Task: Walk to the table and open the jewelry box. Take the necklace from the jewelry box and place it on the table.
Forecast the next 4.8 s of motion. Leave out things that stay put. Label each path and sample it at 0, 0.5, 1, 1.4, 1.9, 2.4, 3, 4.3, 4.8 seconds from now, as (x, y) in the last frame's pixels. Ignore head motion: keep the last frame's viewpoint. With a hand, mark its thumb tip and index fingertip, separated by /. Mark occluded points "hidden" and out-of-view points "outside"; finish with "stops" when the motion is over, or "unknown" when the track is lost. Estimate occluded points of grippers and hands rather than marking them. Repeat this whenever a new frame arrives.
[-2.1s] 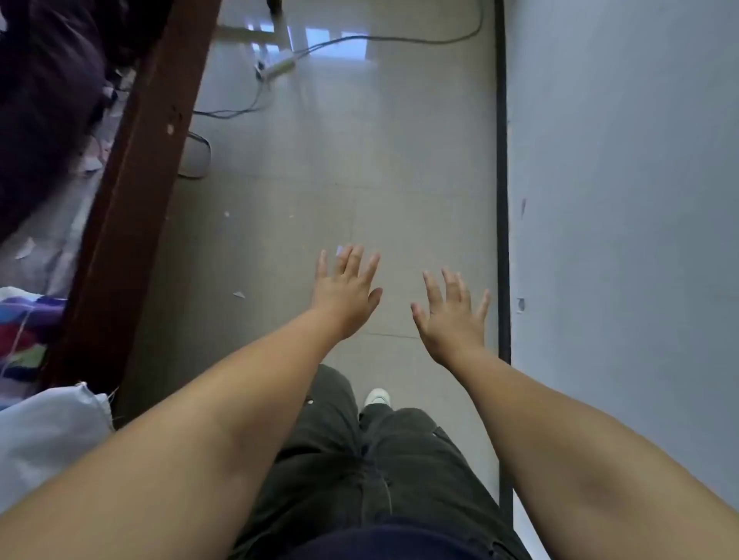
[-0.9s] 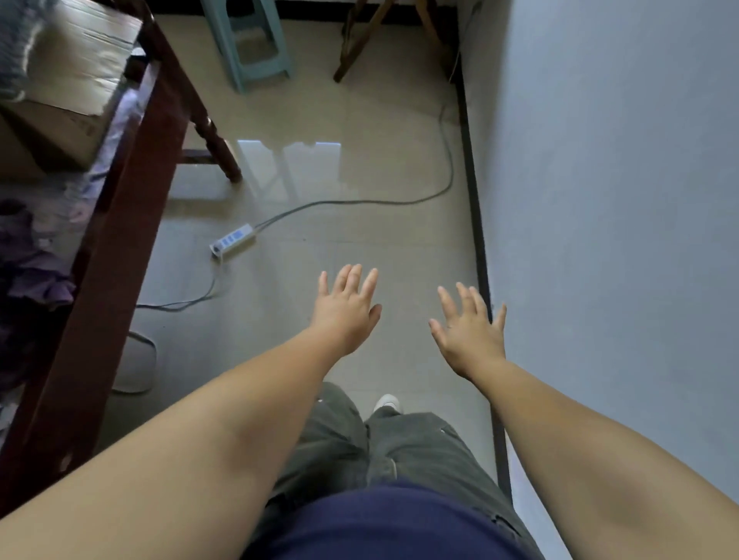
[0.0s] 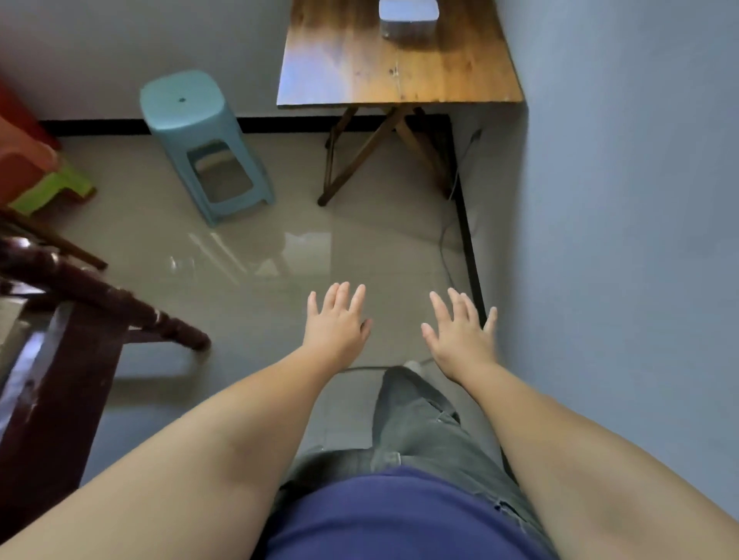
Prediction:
clear jewelry box with white lid: (409, 16) (409, 16) (409, 16) (408, 12) (405, 7) (408, 14) (409, 8) outside outside
silver necklace with small round pendant: hidden hidden hidden hidden (389, 6) (389, 6) hidden (335, 29) (344, 12)
left hand: (366, 314)/(358, 281) (393, 148)/(381, 129) (391, 50)/(382, 40) (383, 1)/(374, 12) (379, 10)/(381, 18) (380, 24)/(378, 23) (382, 25)/(376, 23) (340, 41)/(337, 41) (384, 26)/(384, 28)
right hand: (427, 320)/(436, 288) (435, 153)/(441, 137) (433, 51)/(440, 43) (408, 34)/(407, 17) outside outside (387, 11)/(382, 16) (340, 74)/(339, 73) (417, 7)/(408, 10)

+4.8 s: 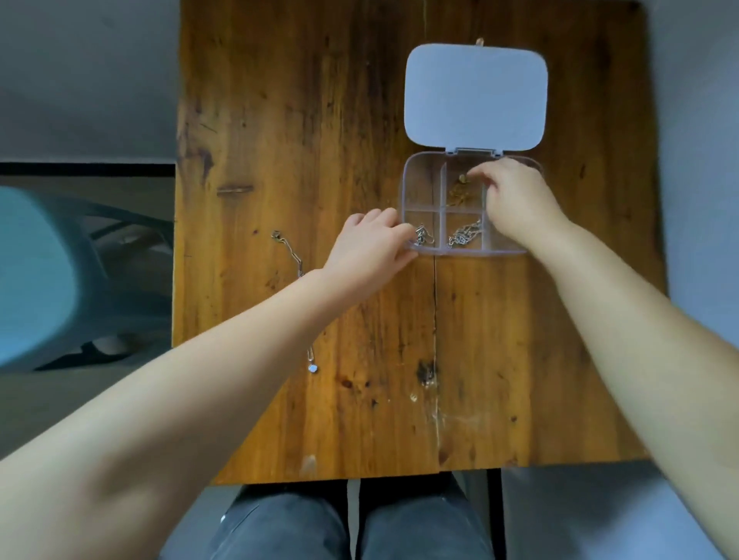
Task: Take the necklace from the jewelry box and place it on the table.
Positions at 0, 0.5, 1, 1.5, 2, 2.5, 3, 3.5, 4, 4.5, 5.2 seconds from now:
gold necklace with red pendant: (458, 191) (455, 199) (509, 182) (383, 293) (370, 303) (375, 329) stops
thin necklace with white flower pendant: (507, 196) (507, 196) (507, 196) (507, 196) (507, 196) hidden hidden hidden (529, 196) (485, 295) (419, 338)
left hand: (413, 246)/(412, 231) (414, 245)/(410, 238) (512, 211)/(511, 204) (378, 231)/(362, 250) (380, 245)/(382, 221) (430, 248)/(422, 240) (426, 247)/(420, 245) (425, 245)/(420, 242) (459, 228)/(448, 194) (457, 267)/(435, 294) (409, 286)/(405, 274)
right hand: (497, 185)/(471, 168) (456, 187)/(461, 182) (518, 163)/(503, 159) (390, 348)/(381, 336) (381, 345)/(375, 326) (529, 205)/(510, 198) (529, 214)/(512, 187) (541, 216)/(520, 189) (531, 189)/(521, 181) (523, 309)/(521, 310) (452, 404)/(450, 397)

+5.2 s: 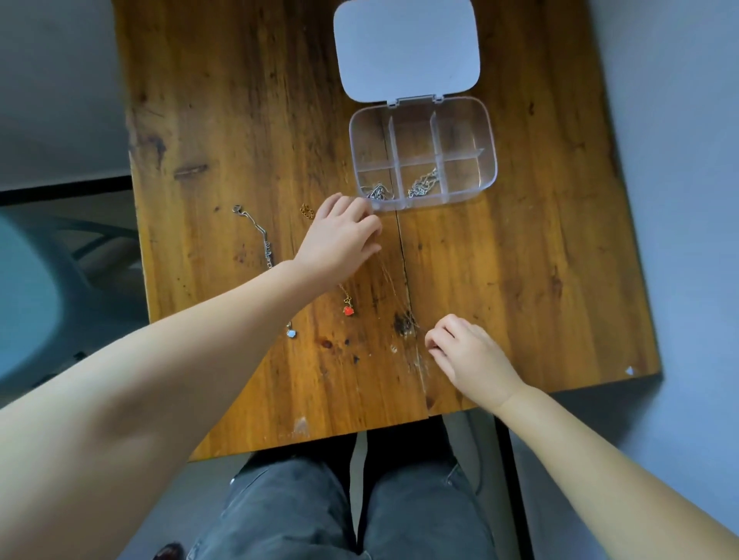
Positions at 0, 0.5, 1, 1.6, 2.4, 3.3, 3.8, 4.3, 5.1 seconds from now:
silver necklace with round white pendant: (378, 193) (369, 195) (387, 188) (416, 175) (472, 280) (440, 260) stops
silver necklace with star pendant: (423, 184) (423, 184) (423, 184) (423, 184) (423, 184) hidden hidden (434, 172) (594, 207)
left hand: (376, 243)/(370, 232) (361, 203)/(358, 181) (364, 198)/(360, 185) (403, 197)/(397, 181) (441, 222)/(433, 241) (375, 203)/(375, 199) (375, 203)/(377, 200) (381, 201)/(384, 177) (510, 300)/(524, 310)
right hand: (433, 352)/(430, 346) (374, 194)/(367, 194) (377, 210)/(368, 191) (408, 160)/(404, 152) (486, 325)/(485, 322) (423, 191)/(407, 193) (416, 208)/(405, 195) (427, 170)/(427, 171) (607, 133)/(610, 128)

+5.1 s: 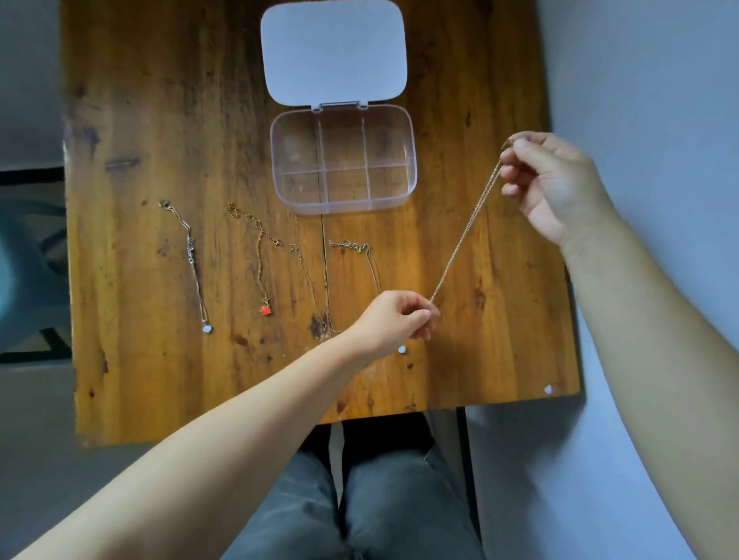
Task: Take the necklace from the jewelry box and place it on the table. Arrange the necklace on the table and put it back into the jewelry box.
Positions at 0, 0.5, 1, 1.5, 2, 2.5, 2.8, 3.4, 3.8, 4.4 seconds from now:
silver necklace with small round pendant: (192, 260) (192, 260) (192, 260) (193, 255) (240, 171) (300, 135) (296, 152) stops
gold necklace with red pendant: (259, 254) (259, 254) (259, 254) (259, 254) (259, 254) (259, 254) (259, 254) (245, 265) (203, 241) (323, 98)
silver necklace with star pendant: (470, 222) (444, 270) (353, 256) stops
left hand: (424, 309)/(436, 321) (444, 334)/(438, 340) (244, 312)/(235, 318) (193, 315)/(188, 317) (218, 210)/(215, 222) (284, 141)/(279, 137) (262, 233)/(247, 230) (278, 305)/(262, 295) (229, 260)/(219, 254) (305, 134)/(299, 127)
right hand: (513, 147)/(511, 142) (451, 204)/(441, 201) (270, 250)/(262, 258) (214, 303)/(197, 293) (246, 135)/(234, 142) (300, 109)/(288, 117) (290, 163)/(273, 168) (275, 276)/(256, 262) (260, 273)/(262, 275) (380, 45)/(374, 56)

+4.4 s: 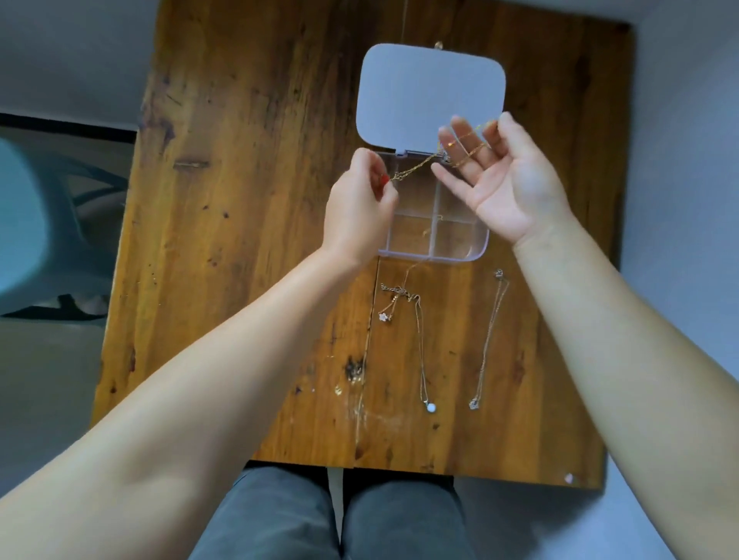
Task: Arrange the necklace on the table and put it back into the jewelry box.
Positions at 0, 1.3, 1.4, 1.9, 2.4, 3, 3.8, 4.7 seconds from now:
gold necklace with red pendant: (425, 162) (411, 198) stops
thin necklace with white flower pendant: (402, 283) (401, 290) (394, 299) (357, 341) (362, 364) stops
silver necklace with round white pendant: (419, 341) (421, 356) (421, 346) (426, 337) (445, 314) (407, 212) (361, 236) (361, 236)
silver necklace with star pendant: (488, 336) (488, 336) (488, 336) (488, 336) (488, 336) (488, 336) (505, 328) (502, 240)
left hand: (388, 182)/(384, 174) (373, 328)/(380, 319) (360, 347)/(369, 335) (333, 423)/(338, 412) (461, 319)/(453, 290) (361, 217)/(371, 226) (489, 386)/(486, 374) (428, 257)/(442, 258)
right hand: (492, 118)/(486, 131) (410, 298)/(417, 295) (420, 296)/(424, 297) (438, 291)/(441, 293) (454, 278)/(446, 286) (441, 159)/(431, 152) (510, 290)/(519, 280) (553, 210)/(554, 221)

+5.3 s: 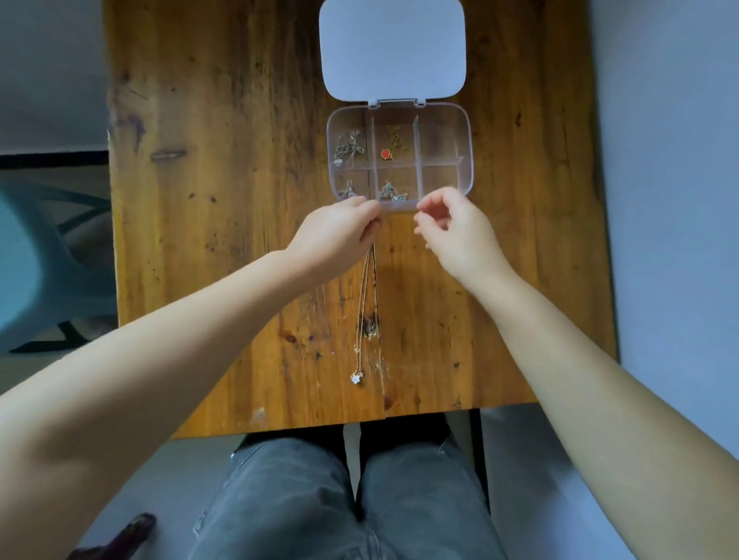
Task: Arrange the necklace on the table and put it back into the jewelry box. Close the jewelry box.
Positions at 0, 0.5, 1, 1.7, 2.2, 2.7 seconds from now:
clear jewelry box with white lid: (397, 122) (397, 122) (397, 122) (397, 122) (397, 122) (405, 166)
thin necklace with white flower pendant: (366, 300) (356, 312) (409, 312) (565, 259) (565, 318) (565, 318)
left hand: (372, 217)/(375, 214) (343, 236)/(366, 229) (413, 219)/(414, 219) (541, 191)/(546, 173) (315, 73)/(290, 77) (328, 118)/(336, 112)
right hand: (420, 215)/(416, 208) (353, 377)/(362, 368) (439, 356)/(441, 350) (564, 320)/(571, 311) (478, 72)/(479, 57) (490, 126)/(476, 118)

